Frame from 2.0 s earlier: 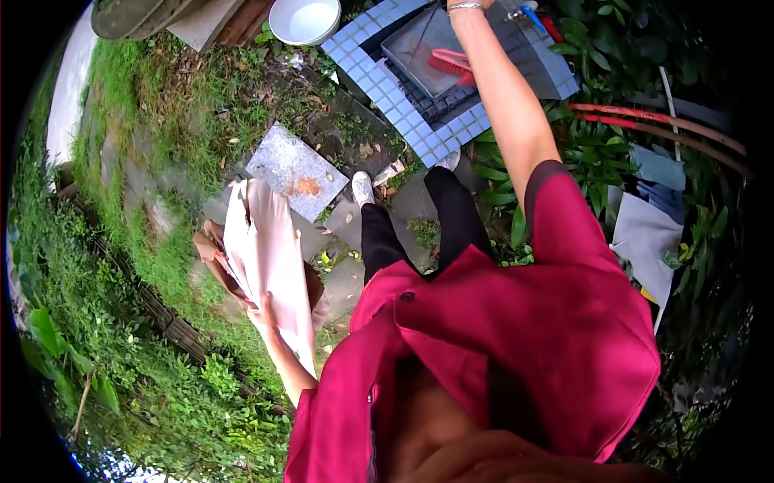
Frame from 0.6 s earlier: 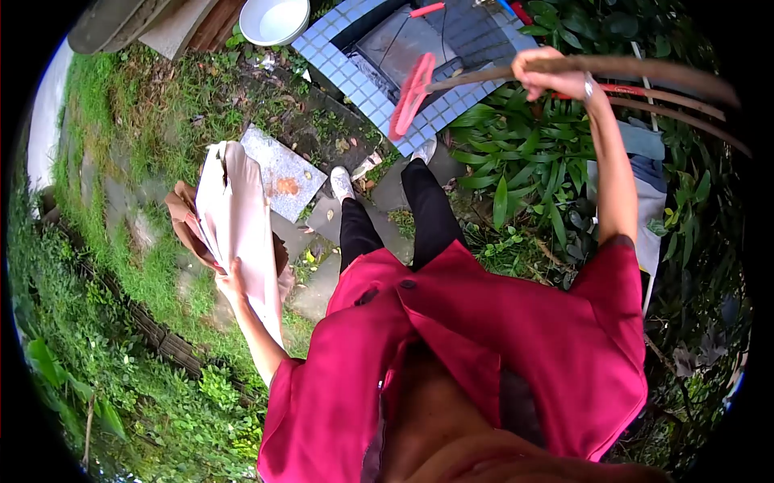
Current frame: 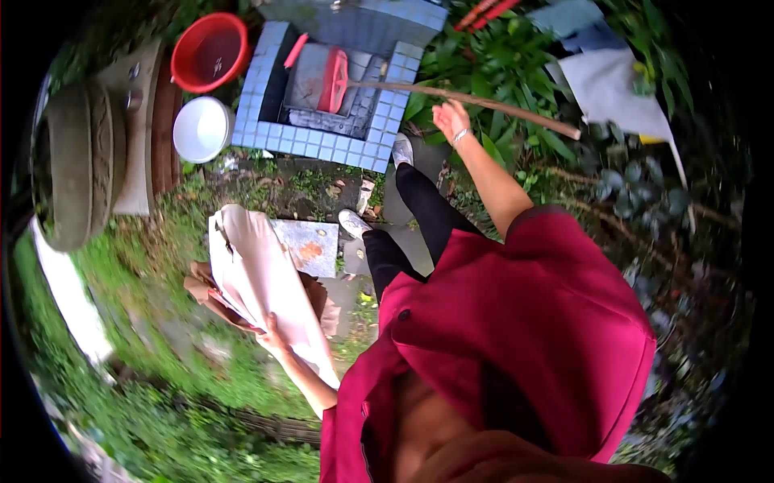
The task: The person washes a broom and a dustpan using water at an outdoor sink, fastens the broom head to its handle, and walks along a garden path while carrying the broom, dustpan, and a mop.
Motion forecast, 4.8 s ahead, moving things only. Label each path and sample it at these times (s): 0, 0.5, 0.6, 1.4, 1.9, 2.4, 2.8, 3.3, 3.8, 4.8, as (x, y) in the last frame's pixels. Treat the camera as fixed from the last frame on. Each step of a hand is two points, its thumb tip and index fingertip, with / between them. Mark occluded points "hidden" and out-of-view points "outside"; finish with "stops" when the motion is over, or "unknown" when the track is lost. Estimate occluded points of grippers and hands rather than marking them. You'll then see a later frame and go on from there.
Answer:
bundle of white and brown cardboard: (259, 280) (305, 157) (371, 159) (538, 127) (539, 153) (537, 172) stops
left hand: (273, 315)/(260, 316) (314, 252)/(282, 229) (372, 233)/(342, 206) (596, 167)/(594, 156) (568, 132)/(571, 123) (470, 171)/(467, 163) (434, 163)/(429, 157) (418, 125)/(418, 123) (425, 126)/(426, 124) (426, 134)/(422, 132)
right hand: (441, 105)/(441, 97) (445, 234)/(468, 176) (455, 212)/(504, 138) (575, 160)/(597, 151) (567, 172)/(563, 170) (547, 193)/(557, 190) (497, 69)/(489, 60) outside unknown

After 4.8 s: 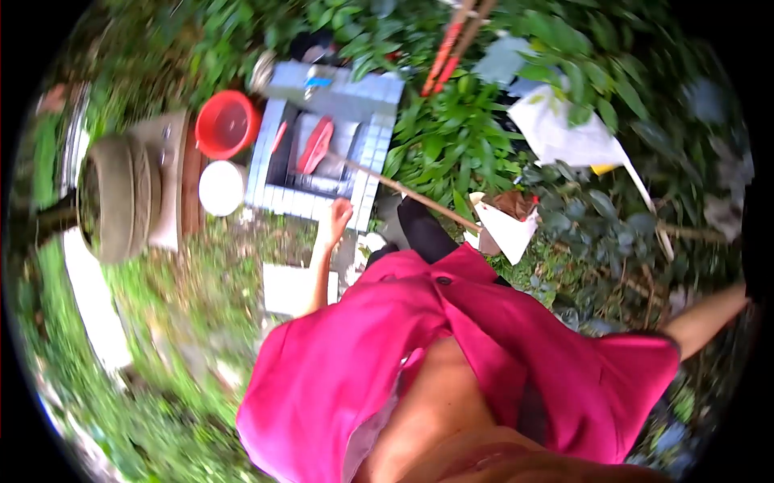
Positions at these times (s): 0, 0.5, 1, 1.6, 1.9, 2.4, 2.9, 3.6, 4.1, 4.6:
small metal key: hidden hidden (342, 102) (337, 92) (335, 86) (325, 87) (323, 88) (323, 90) hidden hidden
left hand: (350, 209)/(350, 208) (414, 149)/(416, 142) (341, 106)/(346, 109) (318, 92)/(316, 90) (316, 89)/(313, 89) (314, 89)/(317, 87) stops

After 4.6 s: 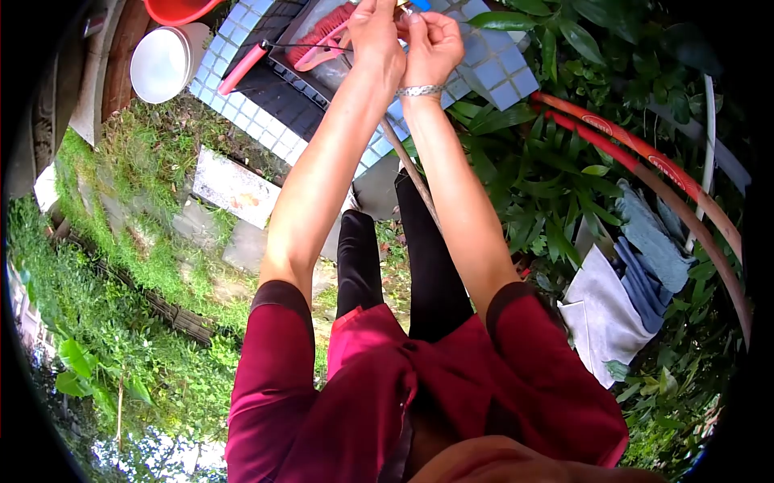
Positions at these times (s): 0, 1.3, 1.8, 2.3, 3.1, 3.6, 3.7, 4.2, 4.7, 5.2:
blue tap lever: (420, 4) (420, 4) (420, 4) (420, 4) (420, 4) (420, 4) (420, 4) (420, 4) (420, 4) outside
small padlock: hidden hidden hidden hidden hidden hidden (412, 19) (497, 65) hidden hidden
left hand: outside outside outside/(395, 1) (390, 1)/(399, 11) (385, 219)/(385, 213) (404, 242)/(405, 237) (402, 245)/(403, 239) (389, 247)/(390, 241) (359, 256)/(360, 248) (355, 247)/(357, 241)
right hand: (417, 14)/(422, 15) (415, 9)/(404, 22) (410, 10)/(402, 19) (412, 3)/(393, 11) outside outside (420, 21)/(406, 12) (507, 69)/(514, 67) (464, 40)/(475, 31) outside

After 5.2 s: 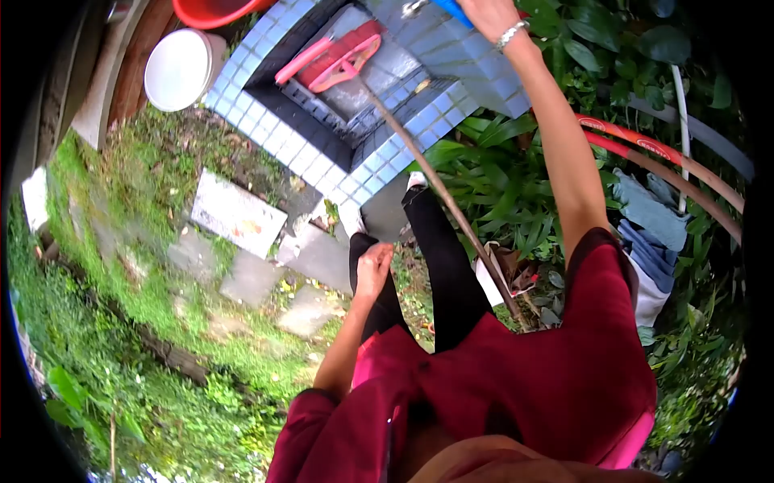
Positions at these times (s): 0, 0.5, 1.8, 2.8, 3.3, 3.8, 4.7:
red broom with wooden handle: (411, 145) (411, 145) (478, 266) (433, 232) (449, 225) (437, 195) (424, 152)
metal dustpan with red grip: (360, 69) (360, 69) (351, 76) (216, 141) (217, 125) stops
blue tap lever: (451, 8) hidden hidden hidden hidden (442, 83) (390, 60)
left hand: (391, 251)/(391, 246) (365, 247)/(365, 240) (364, 77)/(340, 87) (98, 237)/(115, 257) (88, 275)/(106, 270) (86, 250)/(109, 238) (82, 242)/(105, 234)
right hand: outside outside (505, 399)/(508, 377) (489, 317)/(493, 295) (508, 299)/(508, 277) (449, 49)/(455, 11) (461, 196)/(475, 164)

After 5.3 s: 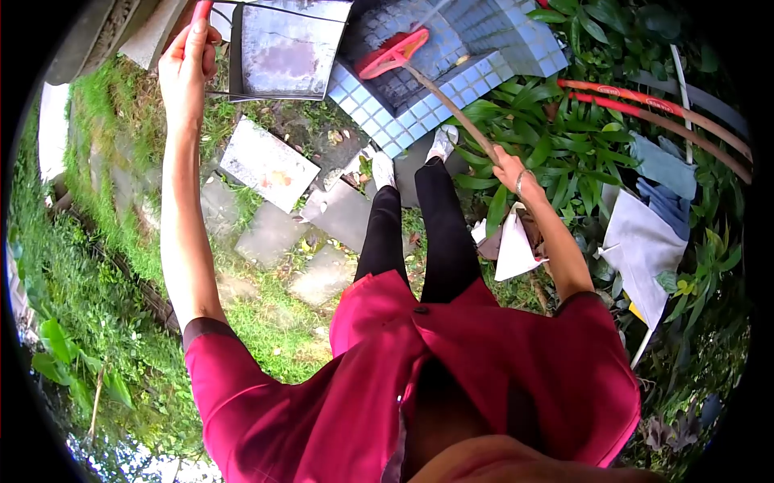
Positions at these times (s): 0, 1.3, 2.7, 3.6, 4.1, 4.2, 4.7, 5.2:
red broom with wooden handle: (457, 112) (452, 119) (458, 118) (474, 129) (481, 132) (488, 134) (476, 139) (468, 141)
metal dustpan with red grip: (285, 51) (298, 55) (300, 64) (343, 61) (347, 60) (346, 60) (331, 65) (320, 67)
left hand: (202, 23)/(219, 38) (210, 21)/(224, 37) (212, 20)/(228, 36) outside/(259, 13) outside/(252, 19) outside/(252, 18) (239, 4)/(248, 20) (240, 0)/(252, 14)
right hand: (495, 167)/(496, 151) (476, 165)/(475, 149) (461, 142)/(457, 138) (474, 159)/(469, 153) (477, 168)/(476, 165) (483, 153)/(476, 151) (477, 181)/(484, 178) (490, 199)/(489, 187)

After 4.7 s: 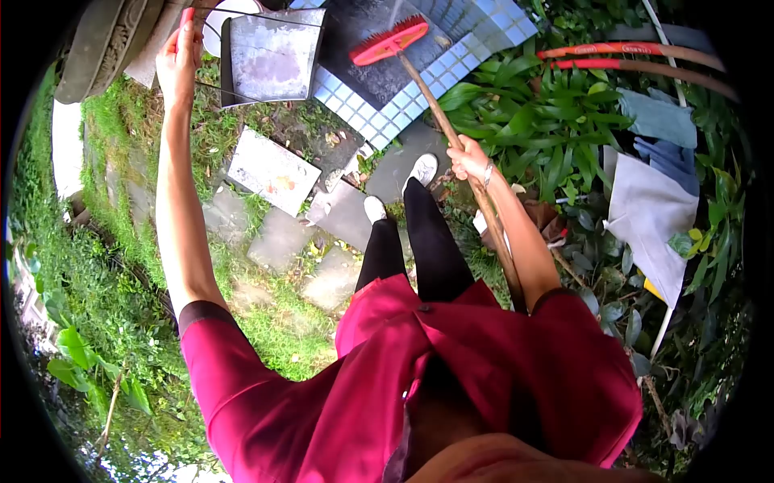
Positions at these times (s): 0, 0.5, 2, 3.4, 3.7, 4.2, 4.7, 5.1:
red broom with wooden handle: (435, 107) (429, 111) (493, 142) (522, 164) (523, 166) (521, 170) (426, 178) (395, 184)
metal dustpan with red grip: (272, 57) (264, 60) (292, 54) (423, 6) (410, 16) (369, 94) (300, 120) (251, 148)
left hand: (191, 24)/(203, 35) (192, 21)/(206, 29) outside outside outside outside (253, 55)/(263, 63) (231, 74)/(243, 71)
right hand: (448, 153)/(456, 149) (464, 170)/(463, 159) (521, 257)/(520, 247) (533, 280)/(530, 269) (532, 279)/(529, 269) (534, 286)/(532, 274) (483, 246)/(472, 210) (457, 248)/(439, 209)

